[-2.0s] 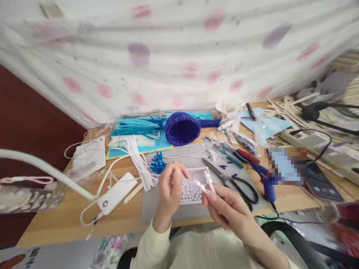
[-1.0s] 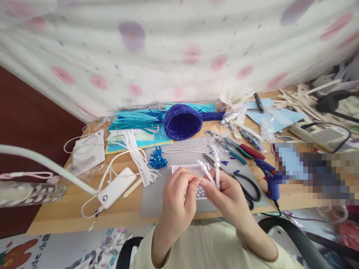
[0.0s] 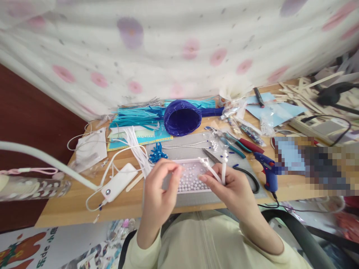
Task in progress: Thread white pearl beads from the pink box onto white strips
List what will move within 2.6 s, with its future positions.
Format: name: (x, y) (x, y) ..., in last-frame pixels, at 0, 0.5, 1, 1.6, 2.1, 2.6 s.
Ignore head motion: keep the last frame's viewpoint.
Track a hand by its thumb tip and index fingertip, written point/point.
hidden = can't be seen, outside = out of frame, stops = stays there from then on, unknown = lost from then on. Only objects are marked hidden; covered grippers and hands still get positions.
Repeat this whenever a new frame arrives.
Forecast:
white V-shaped strip with pearl beads: (219, 173) (207, 168) (223, 153) (177, 139) (180, 139) (184, 140)
left hand: (176, 168)/(182, 176) (177, 180)/(181, 175) (167, 175)/(175, 182) (146, 165)/(151, 160) (144, 156)/(141, 154) (136, 151)/(132, 150)
right hand: (199, 175)/(214, 188) (193, 172)/(203, 181) (212, 154)/(219, 166) (181, 143)/(181, 141) (186, 141)/(186, 137) (215, 128)/(213, 131)

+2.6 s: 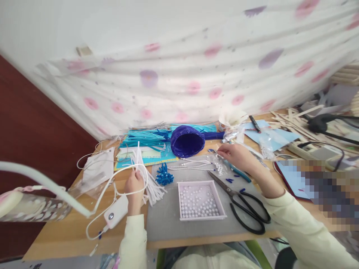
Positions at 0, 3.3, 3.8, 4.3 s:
white V-shaped strip with pearl beads: (190, 161) (186, 152) (194, 148) (193, 151)
long white pipe cleaner strip: (137, 161) (158, 146) (173, 151) (216, 173)
left hand: (142, 171)/(138, 170) (164, 144)/(166, 144) (184, 149)/(179, 150) (215, 182)/(211, 191)
right hand: (218, 151)/(216, 154) (187, 157)/(188, 153) (190, 152)/(192, 149) (210, 172)/(196, 183)

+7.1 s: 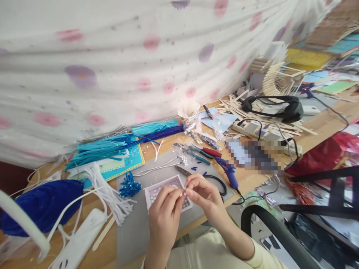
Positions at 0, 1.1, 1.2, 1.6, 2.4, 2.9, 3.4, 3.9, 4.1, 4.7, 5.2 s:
long white pipe cleaner strip: hidden hidden hidden (183, 187) (181, 189) (181, 186) (184, 188) (192, 223) (194, 227) (201, 233) (199, 224)
left hand: (182, 193)/(189, 194) (181, 187)/(185, 189) (181, 186)/(185, 189) (178, 186)/(182, 190) (175, 186)/(182, 187) (175, 184)/(180, 187) (179, 185)/(185, 187) (184, 184)/(182, 193) (185, 185)/(182, 193) (180, 184)/(182, 191) (177, 189)/(180, 192)
right hand: (186, 190)/(188, 195) (188, 185)/(185, 191) (189, 184)/(186, 191) (193, 179)/(186, 183) (184, 186)/(181, 189) (185, 188)/(181, 184) (190, 180)/(186, 187) (194, 180)/(195, 196) (186, 186)/(184, 189) (197, 178)/(194, 188) (202, 175)/(205, 196)

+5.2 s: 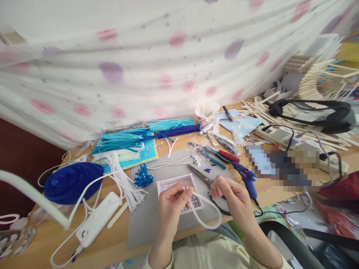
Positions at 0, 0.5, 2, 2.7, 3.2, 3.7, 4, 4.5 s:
long white pipe cleaner strip: (213, 227) (201, 198) (200, 231) (217, 244) (210, 236) (209, 238) (212, 243) (214, 238)
left hand: (192, 187)/(194, 191) (195, 187)/(203, 192) (192, 186)/(192, 187) (170, 193)/(167, 198) unknown
right hand: (220, 178)/(220, 200) (205, 191)/(208, 203) (200, 197)/(199, 206) (203, 197)/(207, 209) (197, 192)/(202, 204) (200, 187)/(202, 202) (201, 188)/(202, 202) (202, 185)/(205, 200)

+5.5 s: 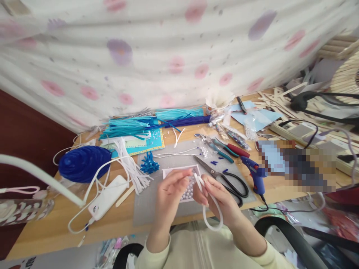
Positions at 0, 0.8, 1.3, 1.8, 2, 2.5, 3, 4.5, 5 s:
long white pipe cleaner strip: (214, 229) (214, 222) (213, 227) (184, 180) (182, 179) (183, 181) (185, 185) (177, 186) (177, 185)
left hand: (187, 177)/(190, 172) (203, 178)/(204, 177) (199, 178)/(200, 182) (168, 156)/(168, 161) (168, 155)/(167, 160) (168, 160)/(164, 160) (169, 162)/(165, 163) (158, 162)/(156, 164) (158, 163)/(158, 165)
right hand: (205, 181)/(207, 193) (204, 181)/(205, 193) (201, 183)/(202, 195) (201, 184)/(202, 209) (197, 189)/(200, 212) (200, 198)/(194, 201) (200, 206)/(199, 205) (195, 199)/(194, 215) (192, 196)/(196, 214)

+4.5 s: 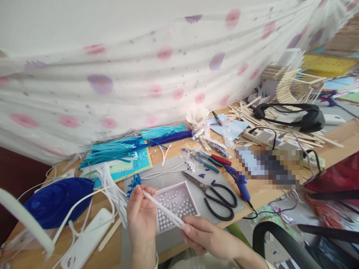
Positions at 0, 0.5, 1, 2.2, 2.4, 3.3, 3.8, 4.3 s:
long white pipe cleaner strip: (165, 210) (165, 209) (172, 213) (194, 218) (194, 216) (164, 219) (179, 225) (170, 223)
left hand: (142, 188)/(141, 189) (143, 188)/(143, 191) (165, 196)/(167, 197) (195, 217)/(190, 208) (195, 216)/(194, 210) (144, 210)/(140, 214) (149, 213)/(145, 219) (148, 219)/(146, 224)
right hand: (184, 221)/(186, 240) (181, 219)/(188, 238) (171, 216)/(171, 228) (192, 222)/(192, 245) (193, 221)/(193, 245) (203, 231)/(219, 258) (186, 230)/(181, 222) (184, 226)/(180, 226)

